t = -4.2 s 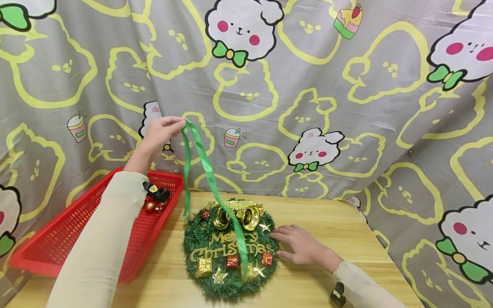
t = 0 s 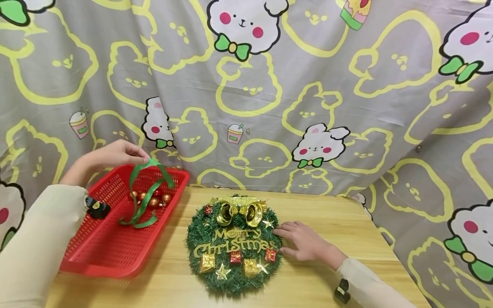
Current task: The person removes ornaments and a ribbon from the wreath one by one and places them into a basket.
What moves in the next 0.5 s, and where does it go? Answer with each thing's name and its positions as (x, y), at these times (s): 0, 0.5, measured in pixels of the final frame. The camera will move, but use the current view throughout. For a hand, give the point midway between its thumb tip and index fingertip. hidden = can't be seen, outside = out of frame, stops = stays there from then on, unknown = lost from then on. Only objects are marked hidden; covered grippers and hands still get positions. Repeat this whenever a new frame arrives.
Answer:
green ribbon: (156, 178) (151, 194)
left hand: (147, 162) (145, 184)

